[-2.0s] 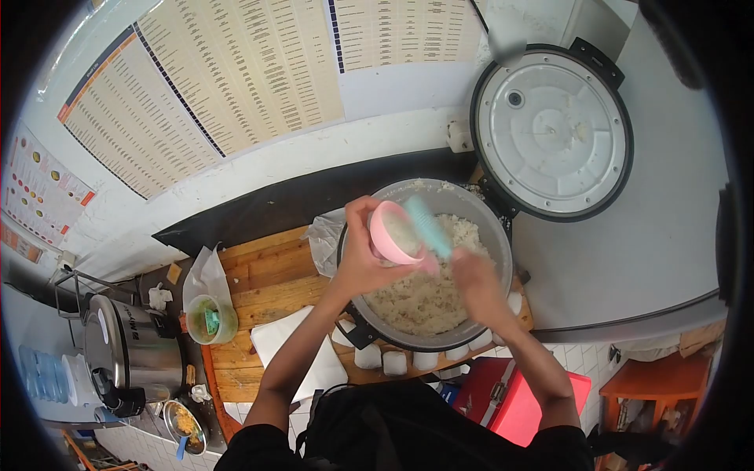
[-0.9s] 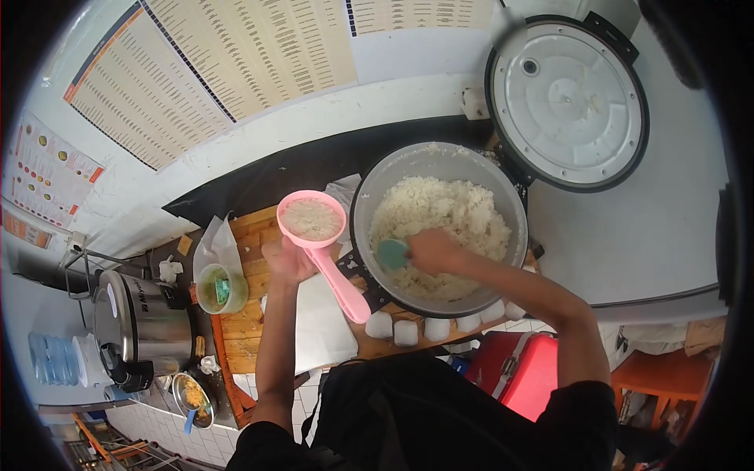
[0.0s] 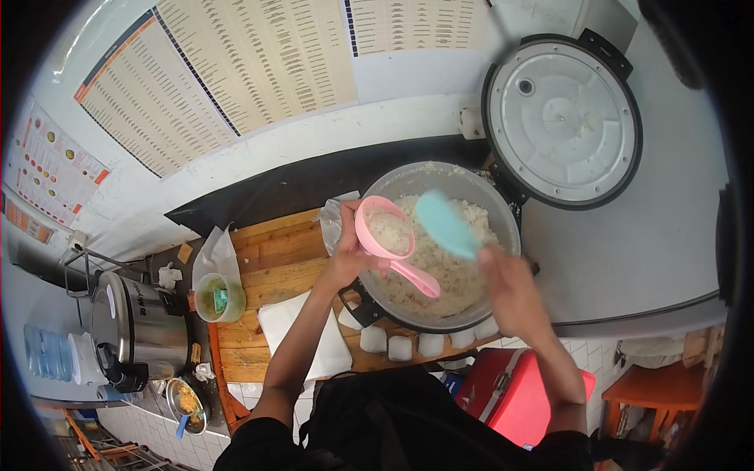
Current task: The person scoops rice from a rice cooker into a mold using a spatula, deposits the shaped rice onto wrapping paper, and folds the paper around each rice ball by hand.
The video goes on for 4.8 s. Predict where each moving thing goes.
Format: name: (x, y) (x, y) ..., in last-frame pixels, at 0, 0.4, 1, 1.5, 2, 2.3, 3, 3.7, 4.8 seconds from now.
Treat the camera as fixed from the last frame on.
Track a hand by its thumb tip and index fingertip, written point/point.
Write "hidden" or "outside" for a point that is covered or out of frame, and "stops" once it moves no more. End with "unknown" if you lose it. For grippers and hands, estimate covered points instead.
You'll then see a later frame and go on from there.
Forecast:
pink rice mold with handle: (388, 233) (397, 230) (393, 240) (394, 226) (380, 282) (334, 322) (327, 258) (330, 244) (330, 244)
teal rice spatula: (451, 227) (421, 259) (415, 234) (414, 231) (445, 263) stops
molded white rice ball: (389, 231) hidden hidden hidden (347, 293) (306, 329) (290, 336) (290, 336) hidden
left hand: (395, 259)/(372, 207) (401, 255)/(399, 207) (389, 255)/(388, 214) (401, 247)/(385, 223) (322, 321)/(334, 267) (282, 351)/(275, 332) (283, 378)/(278, 366) (292, 367)/(286, 358) (272, 352)/(271, 352)
right hand: (471, 259)/(477, 264) (430, 267)/(427, 292) (442, 259)/(447, 262) (436, 255)/(439, 281) (361, 317)/(355, 316) (315, 333)/(315, 341) (308, 293)/(315, 282) (315, 343)/(316, 338) (300, 350)/(284, 329)

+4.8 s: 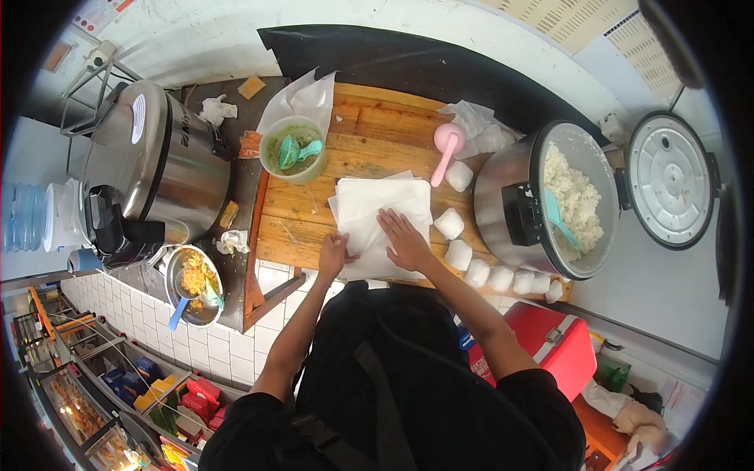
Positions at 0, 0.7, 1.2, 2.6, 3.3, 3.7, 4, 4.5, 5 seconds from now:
white wrapping paper sheet: (379, 232) (383, 228) (389, 228) (384, 224) (387, 227) (388, 226) (391, 225) (421, 217) (430, 207)
left hand: (343, 235)/(338, 235) (378, 201)/(375, 199) (380, 239)/(383, 234) (374, 239)/(369, 229) (369, 237)/(368, 228) (372, 240)/(371, 220) (380, 238)/(395, 216) (414, 224)/(424, 206) (438, 224)/(434, 212)
right hand: (391, 244)/(384, 214) (390, 251)/(389, 219) (407, 223)/(405, 221) (398, 215)/(399, 214) (405, 230)/(404, 222) (407, 236)/(404, 221) (400, 223)/(405, 222) (428, 198)/(412, 199) (440, 203)/(448, 196)

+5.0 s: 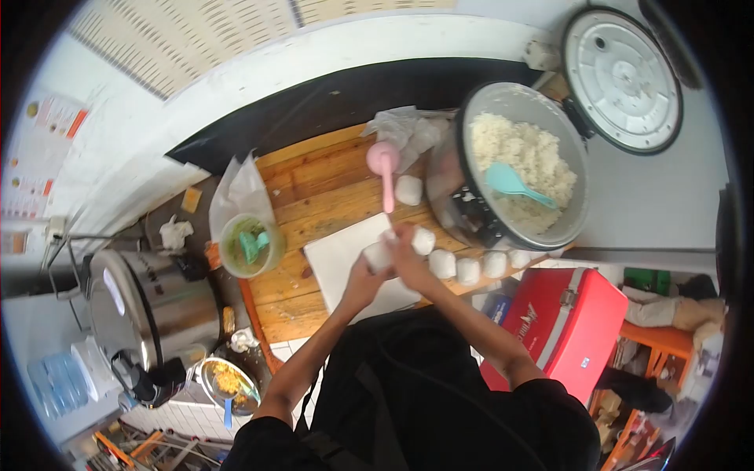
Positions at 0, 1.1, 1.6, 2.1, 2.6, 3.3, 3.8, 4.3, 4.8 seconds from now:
pink rice mold with handle: (384, 161) (381, 174) (383, 202) (513, 150) (495, 119) (504, 131) (544, 136) (540, 147) (541, 137)
teal rice spatula: (515, 184) (526, 186) (503, 198) (570, 152) (510, 186) (570, 148) (558, 160) (559, 176) (557, 143)
white wrapping paper sheet: (378, 256) (344, 185) stops
molded white rice ball: hidden hidden hidden (520, 162) (469, 121) (479, 139) (515, 132) stops
left hand: (392, 267)/(386, 255) (394, 186)/(374, 162) (418, 227)/(387, 178) (546, 160)/(519, 126) (517, 136)/(495, 92) (524, 135)/(505, 104) (565, 163)/(550, 109) (528, 163)/(564, 131) (561, 155)/(548, 108)
right hand: (385, 248)/(394, 232) (544, 192)/(546, 190) (515, 193)/(522, 192) (582, 163)/(587, 169) (526, 187)/(532, 188) (585, 161)/(593, 170) (586, 184)/(575, 198) (566, 176)/(567, 199) (578, 170)/(568, 189)

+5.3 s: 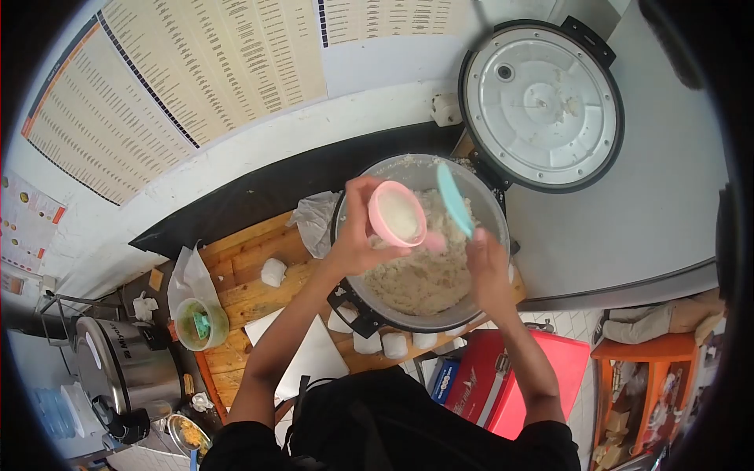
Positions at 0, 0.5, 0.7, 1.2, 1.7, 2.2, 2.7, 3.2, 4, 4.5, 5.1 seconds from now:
pink rice mold with handle: (398, 217) (383, 226) (380, 239) (355, 258) (307, 342) (289, 257) (288, 240) stops
teal rice spatula: (456, 203) (399, 232) (402, 232) (417, 289) stops
molded white rice ball: (399, 215) (382, 229) (375, 234) (358, 247) (314, 310) (289, 348) (289, 348) (289, 348) (289, 348) hidden hidden
left hand: (409, 242)/(386, 184) (401, 256)/(363, 195) (375, 258)/(357, 202) (281, 284)/(321, 241) (244, 385)/(238, 377) (262, 438)/(260, 427) (277, 428)/(273, 419) (250, 410)/(246, 395) (276, 374)/(272, 370) (264, 364)/(270, 366) (250, 338)/(240, 325)
right hand: (472, 234)/(465, 252) (431, 251)/(432, 274) (423, 260)/(428, 275) (416, 266)/(428, 250) (301, 355)/(303, 356) (269, 292)/(277, 280) outside (330, 367)/(323, 359) (314, 353)/(317, 349) (308, 347)/(303, 333) (290, 375)/(281, 351)

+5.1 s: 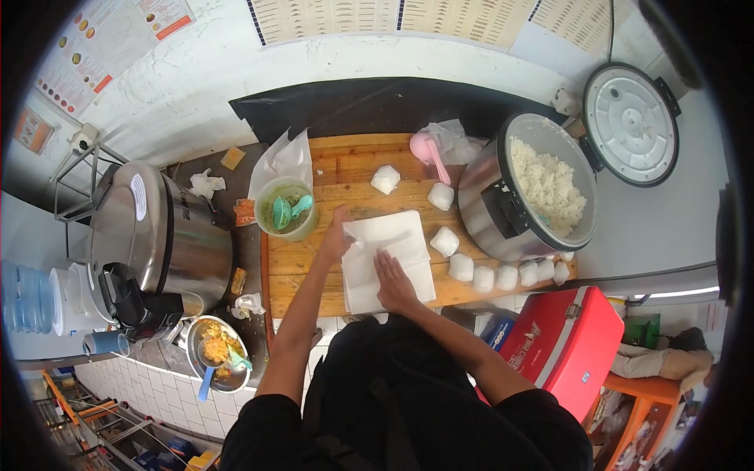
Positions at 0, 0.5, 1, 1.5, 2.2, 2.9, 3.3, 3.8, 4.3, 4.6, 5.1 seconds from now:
pink rice mold with handle: (425, 148) (425, 148) (425, 148) (425, 148) (425, 148) (425, 148) (425, 148) (434, 137) (492, 209) (484, 191) (478, 179)
teal rice spatula: (544, 219) (544, 219) (544, 219) (544, 219) (544, 219) (544, 219) (544, 219) (544, 219) (544, 219) (516, 198) (557, 174)
white wrapping paper sheet: (385, 259) (384, 256) (386, 259) (382, 253) (383, 257) (416, 267) (410, 237) (360, 193) (370, 190) stops
left hand: (355, 233)/(350, 215) (376, 250)/(374, 250) (366, 272)/(370, 265) (368, 262)/(362, 243) (369, 272)/(366, 265) (408, 271)/(414, 262) (422, 247)/(410, 239) (372, 201)/(342, 192) (464, 251)/(461, 172) (482, 213)/(451, 174) (477, 190)/(453, 175)
right hand: (383, 285)/(382, 256) (381, 285)/(381, 255) (409, 262)/(406, 260) (397, 245)/(399, 241) (400, 252)/(402, 252) (427, 247)/(411, 245) (411, 220)/(415, 216) (436, 160)/(444, 156) (547, 194)/(546, 186) (536, 207)/(530, 193) (570, 193)/(570, 188)

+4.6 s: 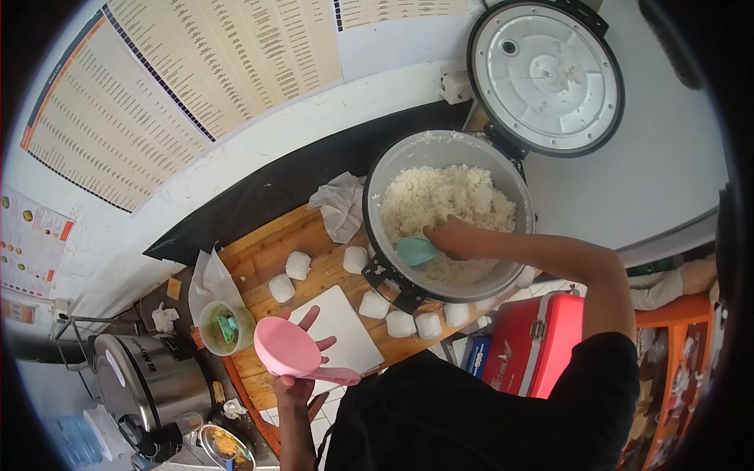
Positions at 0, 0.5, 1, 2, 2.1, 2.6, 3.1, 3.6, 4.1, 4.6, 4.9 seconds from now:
pink rice mold with handle: (291, 350) (314, 306) (334, 300) (412, 181) (403, 176) (372, 167) (392, 192) (440, 189) (461, 200) (448, 189) (445, 180)
teal rice spatula: (417, 250) (461, 199) (407, 242) (484, 192) (457, 221) (472, 203) (490, 181) (481, 202) (485, 234) (473, 192) (489, 177)
left hand: (287, 380)/(287, 310) (316, 317)/(311, 286) (327, 313)/(319, 283) (414, 181)/(400, 162) (398, 177)/(390, 152) (357, 164)/(360, 139) (372, 183)/(385, 172) (440, 203)/(425, 162) (447, 223)/(471, 172) (449, 174)/(451, 163) (465, 207)/(438, 150)
right hand: (447, 248)/(434, 234) (485, 215)/(483, 207) (420, 241)/(430, 234) (516, 213)/(518, 210) (480, 222)/(486, 217) (422, 226)/(424, 223) (507, 195)/(509, 207) (514, 221)/(511, 229) (485, 217)/(486, 249) (495, 216)/(490, 225) (512, 203)/(502, 223)

